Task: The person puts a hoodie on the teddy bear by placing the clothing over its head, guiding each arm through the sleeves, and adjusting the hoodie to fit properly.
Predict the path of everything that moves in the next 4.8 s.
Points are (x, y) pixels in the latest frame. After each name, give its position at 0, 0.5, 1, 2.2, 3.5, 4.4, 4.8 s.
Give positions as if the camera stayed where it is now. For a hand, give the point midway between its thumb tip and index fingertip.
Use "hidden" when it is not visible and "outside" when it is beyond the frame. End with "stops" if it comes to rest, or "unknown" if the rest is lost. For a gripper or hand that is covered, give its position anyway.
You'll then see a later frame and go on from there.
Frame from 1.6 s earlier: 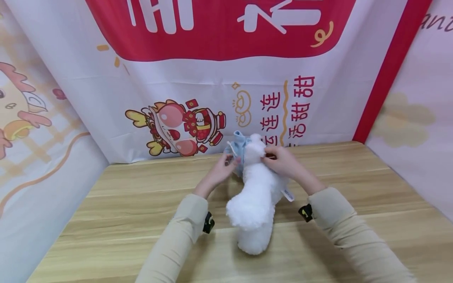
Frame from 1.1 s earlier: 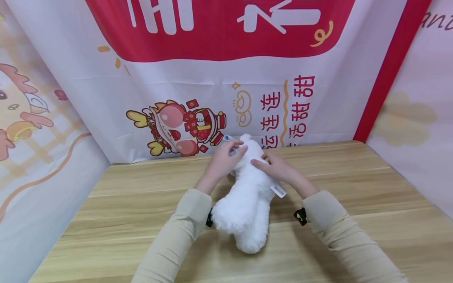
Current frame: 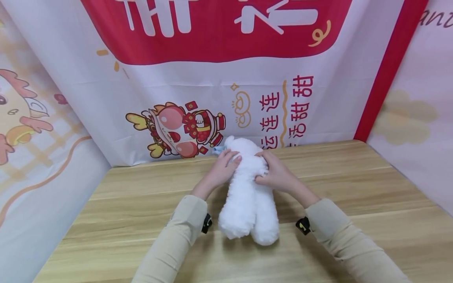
white teddy bear: (247, 179) (247, 185) (255, 186) (253, 189) (248, 188) (252, 192) (250, 192)
light blue hoodie: (219, 149) (223, 152) (226, 155) hidden (247, 154) stops
left hand: (237, 155) (234, 156) (247, 166) (238, 158) (234, 162) (237, 166) (234, 168)
right hand: (252, 168) (238, 167) (254, 148) (255, 156) (255, 161) stops

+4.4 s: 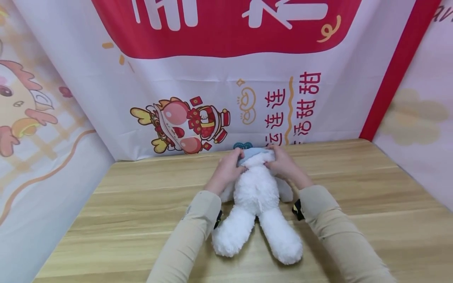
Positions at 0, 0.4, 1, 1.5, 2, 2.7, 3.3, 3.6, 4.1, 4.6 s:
left hand: (242, 163) (239, 165) (238, 161) (246, 157) (250, 157) (246, 161) (249, 159) stops

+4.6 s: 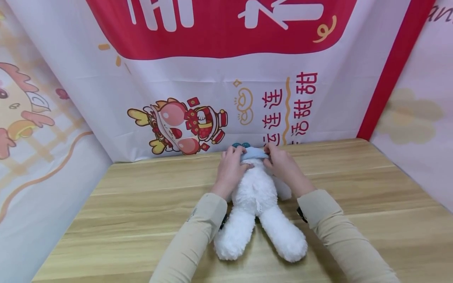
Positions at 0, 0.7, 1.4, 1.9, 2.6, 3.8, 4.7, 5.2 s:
white teddy bear: (255, 191) (256, 191) (255, 192) (255, 191) (255, 191) (255, 199) (256, 201) (253, 202)
light blue hoodie: (255, 153) (256, 153) (255, 153) (255, 153) (255, 154) (253, 163) stops
right hand: (261, 155) (261, 155) (258, 157) (263, 156) (262, 158) (259, 164) (260, 165) (259, 169)

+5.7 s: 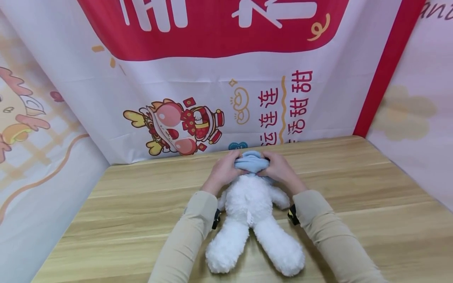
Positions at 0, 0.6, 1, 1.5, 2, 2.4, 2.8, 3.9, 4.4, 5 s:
white teddy bear: (249, 200) (249, 197) (250, 196) (253, 201) (261, 204) (261, 204) (260, 203) (258, 199) stops
right hand: (256, 169) (253, 160) (254, 162) (254, 165) (257, 166) (257, 163) (258, 164) (261, 167) (261, 165) (261, 157)

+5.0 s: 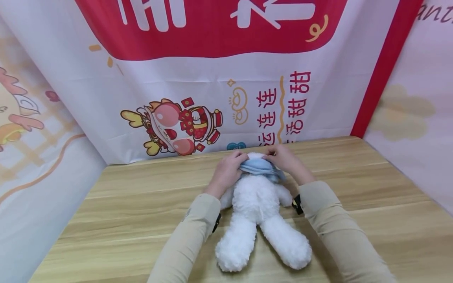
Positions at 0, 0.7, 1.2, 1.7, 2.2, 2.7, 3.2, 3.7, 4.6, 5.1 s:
white teddy bear: (256, 199) (260, 200) (258, 201) (260, 200) (261, 201) (261, 197) (249, 185) stops
light blue hoodie: (258, 167) (256, 165) (259, 168) (256, 166) (258, 167) (261, 167) (248, 156) (247, 153) stops
left hand: (242, 163) (245, 166) (244, 166) (246, 166) (246, 168) (245, 170) (230, 161) (234, 159) stops
right hand: (260, 157) (264, 155) (252, 156) (256, 152) (259, 150) (264, 147) (262, 149) (256, 158) (248, 156) (247, 159)

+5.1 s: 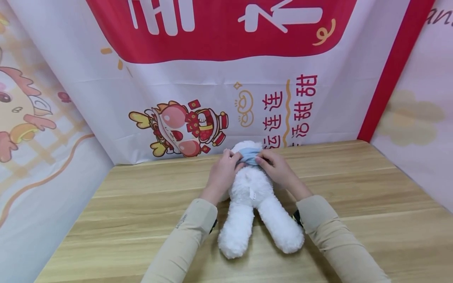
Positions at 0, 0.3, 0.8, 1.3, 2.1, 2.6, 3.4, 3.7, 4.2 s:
left hand: (240, 161) (237, 165) (232, 168) (239, 171) (240, 177) (237, 177) stops
right hand: (252, 161) (255, 165) (258, 166) (261, 171) (263, 176) (258, 181) (261, 172) (263, 173) (266, 175)

